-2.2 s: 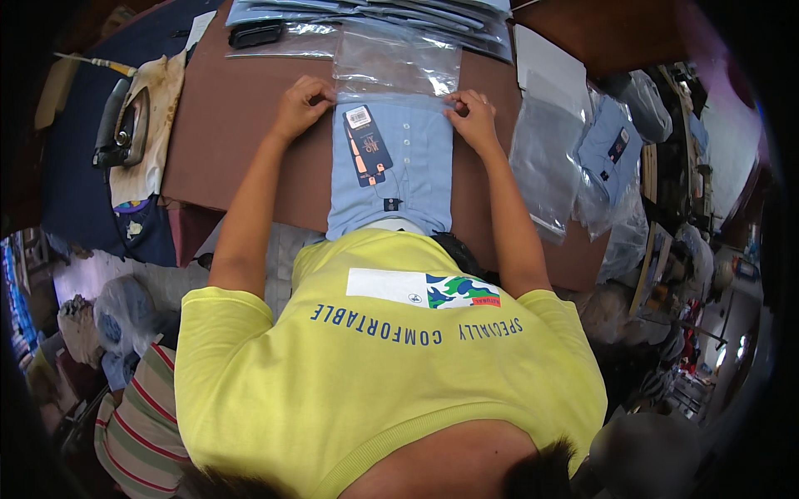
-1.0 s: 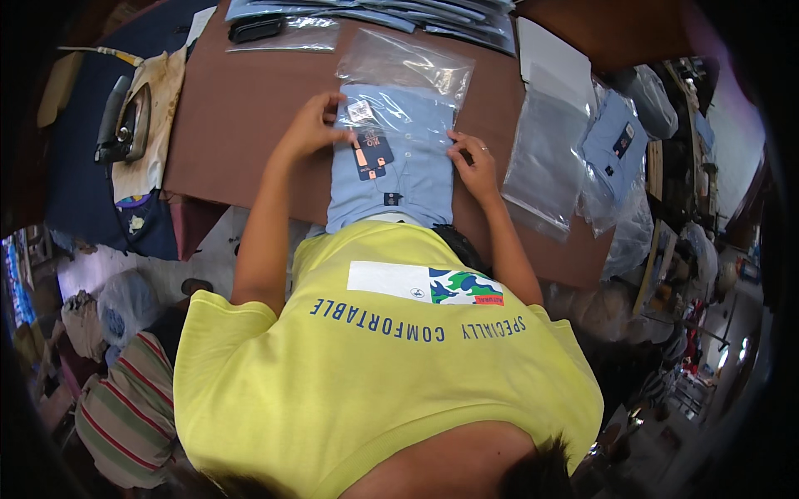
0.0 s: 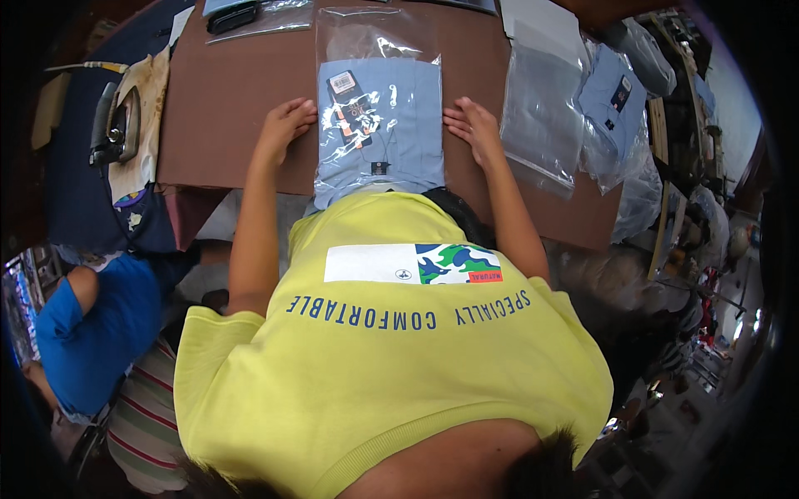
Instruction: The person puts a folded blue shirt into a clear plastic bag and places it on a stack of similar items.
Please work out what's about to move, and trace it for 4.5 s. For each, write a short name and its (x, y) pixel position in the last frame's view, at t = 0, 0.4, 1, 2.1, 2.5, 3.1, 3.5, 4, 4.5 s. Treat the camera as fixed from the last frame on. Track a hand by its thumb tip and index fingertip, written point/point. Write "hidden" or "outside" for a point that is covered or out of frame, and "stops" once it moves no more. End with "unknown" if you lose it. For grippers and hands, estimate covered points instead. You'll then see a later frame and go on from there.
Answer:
folded light blue shirt: (380, 128) (380, 130) (390, 89) (383, 74) stops
clear plastic bag: (380, 95) (380, 113) (390, 87) (383, 81) (384, 77) (384, 76) (381, 75) (383, 88) (385, 88)
left hand: (314, 114)/(313, 106) (330, 180)/(328, 174) (334, 163)/(328, 125) (342, 164)/(344, 160) (368, 169)/(365, 151) (369, 161)/(374, 153) (357, 146)/(360, 139) (385, 83)/(388, 59) (390, 81)/(397, 64)
right hand: (458, 106)/(452, 111) (431, 171)/(432, 170) (454, 150)/(463, 124) (382, 126)/(381, 122) (401, 131)/(398, 125) (374, 156)/(377, 119) (368, 149)/(369, 110) (388, 146)/(390, 112) (383, 153)/(376, 120)

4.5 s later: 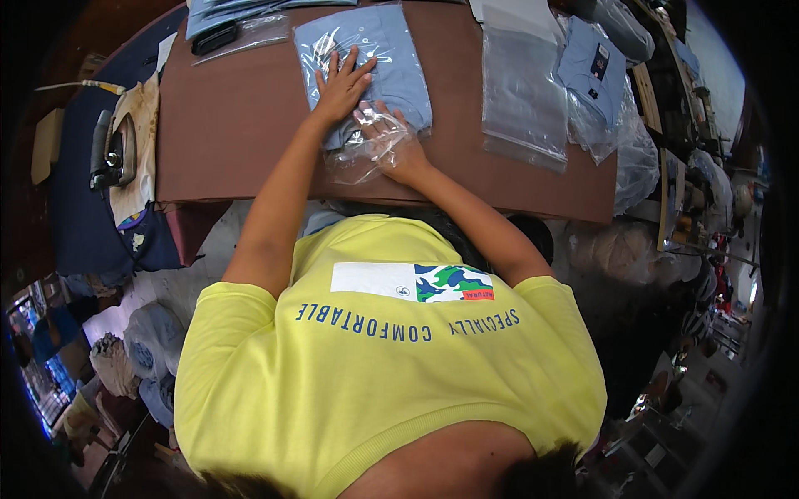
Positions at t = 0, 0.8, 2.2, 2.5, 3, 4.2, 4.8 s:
folded light blue shirt: (363, 69) (367, 72) (372, 77) (390, 32) (375, 67) (373, 86) (373, 105)
clear plastic bag: (365, 85) (369, 90) (373, 91) (388, 48) (370, 81) (374, 106) (371, 117)
left hand: (369, 78)/(374, 62) (383, 90)/(381, 62) (383, 119)/(363, 87) (375, 88)/(382, 82) (316, 141)/(331, 146) (309, 210)/(331, 163) (313, 168)/(313, 164)
right hand: (371, 147)/(359, 116) (383, 163)/(377, 134) (413, 90)/(413, 88) (362, 57)/(380, 33) (352, 119)/(340, 92) (449, 197)/(416, 168) (430, 201)/(417, 185)

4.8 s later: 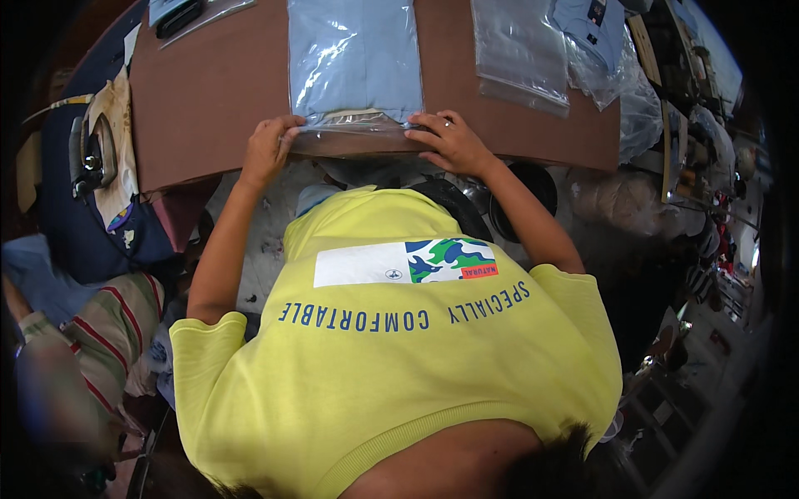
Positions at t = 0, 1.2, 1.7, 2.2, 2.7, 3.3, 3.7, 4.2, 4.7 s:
folded light blue shirt: (355, 56) (355, 45) (353, 46) (355, 46) (356, 43) (354, 37) (351, 38) (347, 37) (350, 72)
clear plastic bag: (355, 69) (355, 46) (354, 46) (356, 47) (356, 44) (354, 37) (352, 38) (348, 37) (351, 73)
left hand: (296, 130)/(296, 125) (303, 71)/(289, 84) (298, 55)/(285, 60) (300, 56)/(294, 59) (297, 52)/(288, 57) (301, 50)/(292, 40) (298, 53)/(290, 45) (289, 57)/(287, 45) (283, 98)/(286, 81)
right hand: (426, 152)/(410, 136) (417, 55)/(427, 63) (416, 54)/(429, 58) (418, 54)/(427, 62) (419, 53)/(427, 60) (417, 25)/(419, 32) (421, 28)/(420, 33) (417, 31)/(422, 26) (429, 86)/(406, 67)

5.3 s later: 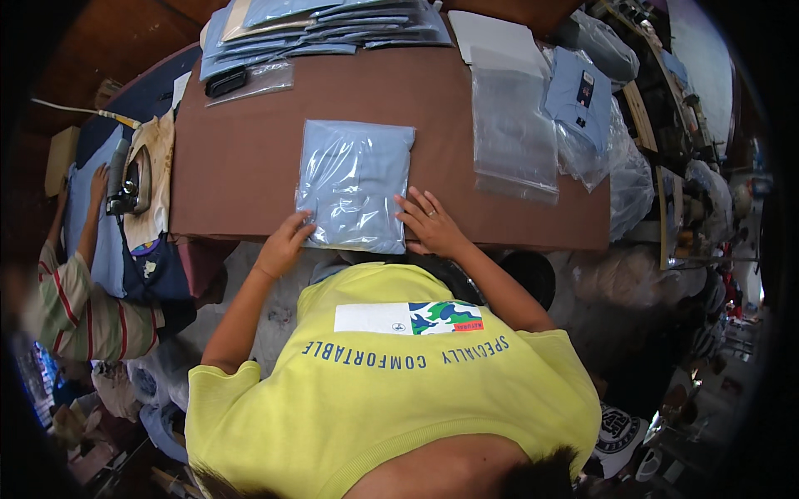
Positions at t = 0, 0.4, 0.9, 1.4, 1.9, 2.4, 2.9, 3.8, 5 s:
folded light blue shirt: (355, 186) (357, 153) (386, 164) (384, 178) (385, 163) (371, 20) outside outside outside
clear plastic bag: (355, 186) (357, 153) (386, 164) (384, 178) (385, 163) (371, 20) outside outside outside
folded light blue shirt: (579, 95) (579, 95) (579, 95) (579, 95) (579, 95) (579, 95) (579, 95) (574, 96) (366, 158)
left hand: (302, 244)/(313, 227) (289, 147)/(274, 134) (388, 150)/(381, 122) unknown
right hand: (410, 247)/(401, 217) (431, 145)/(436, 151) (397, 142)/(404, 116) (396, 148)/(404, 123) (424, 171)/(437, 151) (428, 37)/(441, 16) (538, 105)/(545, 101) (587, 128)/(588, 129) (486, 157)/(494, 157)

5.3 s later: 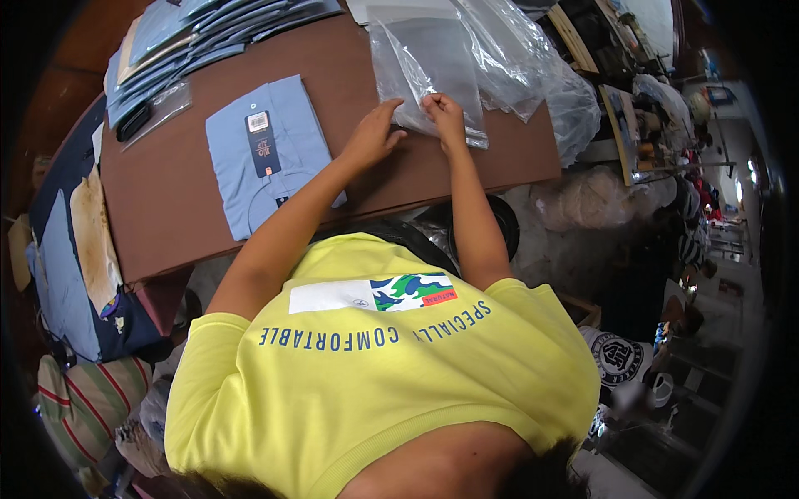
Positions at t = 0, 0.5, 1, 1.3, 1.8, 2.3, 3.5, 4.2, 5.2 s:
clear plastic bag: (427, 72) (432, 70) (529, 72) (556, 76) (324, 125) (286, 144) (262, 135) (232, 109) (236, 99)
left hand: (399, 129)/(400, 102) (396, 137)/(400, 131) (389, 141)/(399, 135) (394, 145)/(405, 134) (289, 135)/(304, 128) (243, 193)/(242, 168) (224, 191)/(226, 178) (222, 170)/(240, 174) (227, 168)/(235, 169)
right hand: (424, 99)/(422, 101) (462, 103)/(461, 103) (583, 110)/(575, 107) (608, 79)/(607, 76) (306, 157)/(305, 148) (326, 117)/(343, 104) (318, 89)/(327, 82) (287, 66)/(297, 65) (285, 71)/(303, 58)

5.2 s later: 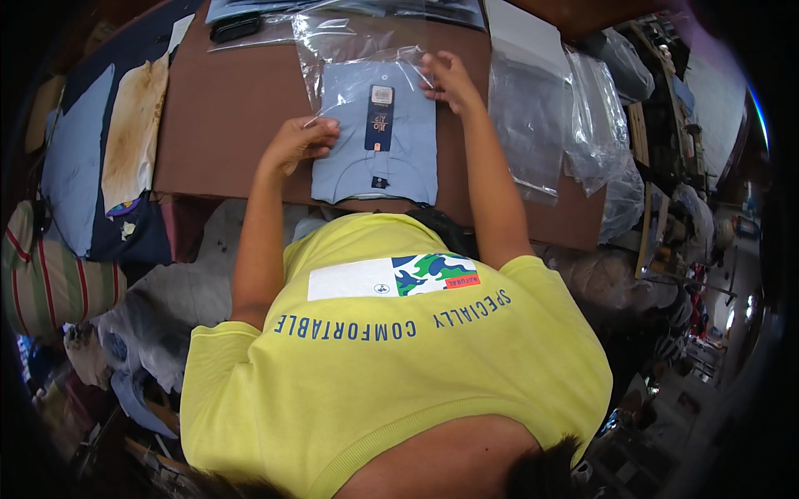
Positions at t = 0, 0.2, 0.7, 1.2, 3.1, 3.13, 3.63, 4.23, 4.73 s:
clear plastic bag: (360, 60) (367, 51) (378, 33) (400, 5) (382, 50) (381, 48) (381, 50) (383, 44) (392, 44)
left hand: (332, 123)/(336, 127) (326, 105)/(333, 113) (320, 44)/(321, 62) (352, 11)/outside (315, 88)/(312, 80) (315, 89)/(312, 82) (330, 92)/(325, 73) stops
right hand: (423, 60)/(437, 55) (407, 89)/(428, 71) (433, 71)/(446, 55) (451, 35)/(463, 4) (434, 113)/(432, 95) (434, 115)/(432, 97) (427, 76)/(433, 68) (433, 70)/(438, 68) (445, 76)/(448, 74)

